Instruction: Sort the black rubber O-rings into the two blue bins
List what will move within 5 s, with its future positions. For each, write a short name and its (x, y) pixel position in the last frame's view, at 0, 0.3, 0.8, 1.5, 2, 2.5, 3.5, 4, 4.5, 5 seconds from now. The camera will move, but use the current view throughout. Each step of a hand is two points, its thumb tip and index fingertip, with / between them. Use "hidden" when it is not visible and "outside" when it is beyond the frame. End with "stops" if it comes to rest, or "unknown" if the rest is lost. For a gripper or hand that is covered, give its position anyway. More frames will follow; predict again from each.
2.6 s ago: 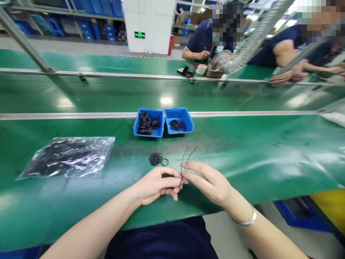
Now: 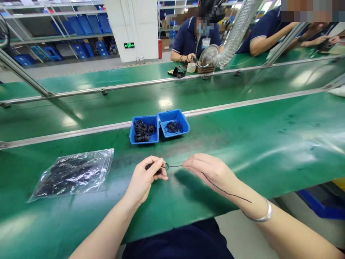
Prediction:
bundle of black O-rings: (155, 169) (155, 169) (158, 172) (151, 168) (162, 169) (164, 180) (168, 178) (167, 193) (171, 184) (167, 183)
thin black twist tie: (204, 175) (200, 176) (194, 170) (170, 170) (177, 169) (181, 180) (196, 174) (175, 168) (179, 167) (182, 167)
left hand: (164, 159)/(165, 166) (164, 160)/(165, 165) (158, 155)/(167, 163) (138, 153)/(156, 153) (158, 164)/(169, 159) (160, 170)/(170, 168) (165, 164)/(174, 168) (173, 177)/(176, 191) (179, 189)/(172, 181) (174, 182)/(178, 177)
right hand: (189, 167)/(182, 169) (180, 168)/(175, 170) (171, 170)/(171, 172) (157, 169)/(158, 173) (167, 167)/(168, 172) (171, 179)/(171, 183) (178, 176)/(176, 178) (186, 186)/(171, 181) (181, 181)/(179, 186) (177, 166)/(180, 181)

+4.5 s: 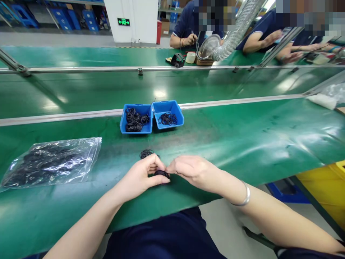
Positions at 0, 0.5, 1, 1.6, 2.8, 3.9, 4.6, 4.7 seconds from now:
bundle of black O-rings: (161, 175) (159, 174) (150, 169) (153, 165) (167, 141) stops
thin black twist tie: (171, 159) (174, 159) (169, 149) (175, 156) (183, 125) hidden hidden hidden
bunch of loose black O-rings: (147, 154) (147, 154) (147, 154) (147, 154) (147, 154) (147, 157) (146, 160) (144, 162)
single black O-ring: (157, 157) (157, 157) (157, 157) (157, 157) (157, 157) (157, 161) (156, 164) (154, 165)
left hand: (169, 180)/(163, 172) (165, 173)/(170, 168) (160, 164)/(154, 169) (147, 148)/(152, 160) (145, 148)/(147, 143) (144, 157)/(145, 159) (145, 160)/(146, 157) (144, 161)/(147, 156)
right hand: (172, 172)/(170, 177) (169, 157)/(171, 172) (161, 149)/(164, 159) (168, 154)/(167, 163) (178, 125)/(177, 133) (159, 161)/(157, 157) (158, 164)/(157, 165) (156, 165)/(156, 166)

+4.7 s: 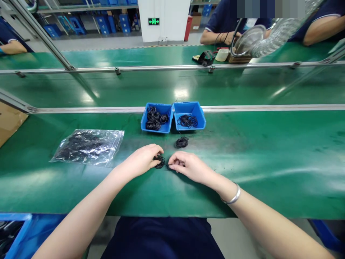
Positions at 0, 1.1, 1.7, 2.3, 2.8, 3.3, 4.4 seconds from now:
bunch of loose black O-rings: (159, 160) (159, 153) (160, 152) (159, 151) (158, 150) (149, 144) (158, 155)
single black O-ring: (169, 165) (159, 159) (160, 160) (161, 161) (161, 161) (161, 161) hidden
left hand: (159, 160)/(162, 156) (158, 153)/(162, 149) (164, 158)/(164, 146) (161, 152)/(164, 146) (161, 152)/(161, 145) (151, 142)/(156, 140) (158, 156)/(164, 148)
right hand: (170, 166)/(170, 167) (161, 155)/(165, 154) (160, 152)/(163, 149) (160, 148)/(163, 152) (161, 147)/(161, 148) (162, 156)/(161, 153) (164, 154)/(163, 155)

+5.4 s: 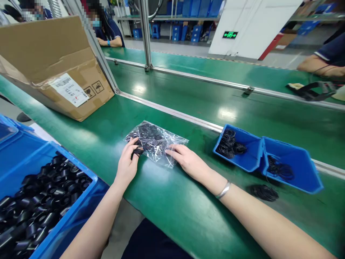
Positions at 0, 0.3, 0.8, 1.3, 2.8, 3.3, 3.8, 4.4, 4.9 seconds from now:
bunch of loose black O-rings: (137, 150) (140, 150) (141, 150) (141, 151) (241, 194) (240, 195) (242, 198) (242, 201) (242, 204)
clear plastic bag of O-rings: (156, 142) (154, 142) (156, 143) (157, 144) (171, 149) stops
left hand: (137, 151)/(142, 150) (139, 151)/(143, 151) (139, 151)/(144, 150) (141, 152)/(144, 151) (239, 195)/(248, 192) (233, 195)/(250, 187) (232, 196)/(255, 192) (243, 202)/(249, 188) (234, 204)/(249, 195)
right hand: (174, 155)/(165, 151) (169, 153)/(158, 151) (173, 152)/(174, 156) (176, 156)/(178, 158) (254, 201)/(250, 200) (253, 203)/(245, 197) (253, 206)/(245, 197) (257, 200)/(243, 188) (262, 204)/(237, 186)

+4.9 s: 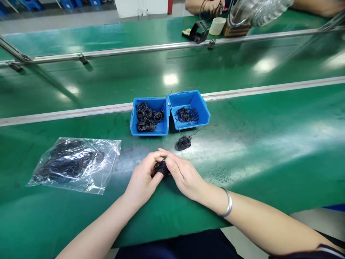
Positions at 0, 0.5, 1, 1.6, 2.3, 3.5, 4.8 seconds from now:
bunch of loose black O-rings: (162, 168) (164, 170) (160, 170) (166, 193) (147, 182) (153, 170) (152, 170)
left hand: (161, 170)/(167, 155) (160, 172)/(172, 163) (159, 170)/(166, 168) (173, 199)/(173, 193) (157, 178)/(153, 180) (151, 167)/(163, 159) (149, 166)/(160, 161)
right hand: (167, 161)/(156, 154) (172, 155)/(161, 143) (164, 161)/(161, 141) (165, 186)/(154, 187) (165, 173)/(167, 171) (160, 174)/(164, 171) (164, 167)/(162, 169)

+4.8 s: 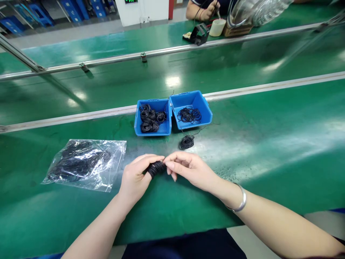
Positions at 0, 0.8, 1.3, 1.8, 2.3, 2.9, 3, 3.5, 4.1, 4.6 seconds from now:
left hand: (153, 165)/(164, 160) (154, 165)/(164, 163) (154, 167)/(166, 164) (153, 167)/(165, 165) (153, 169)/(166, 166) (152, 169)/(166, 166) (153, 169)/(167, 166) (150, 167)/(166, 166) (157, 163)/(164, 161) (158, 167)/(166, 164)
right hand: (167, 164)/(165, 168) (166, 170)/(165, 176) (166, 174)/(165, 174) (167, 173)/(165, 175) (167, 176)/(165, 175) (167, 174)/(165, 174) (167, 175)/(166, 175) (169, 168)/(171, 173) (176, 159)/(175, 164) (167, 172)/(170, 171)

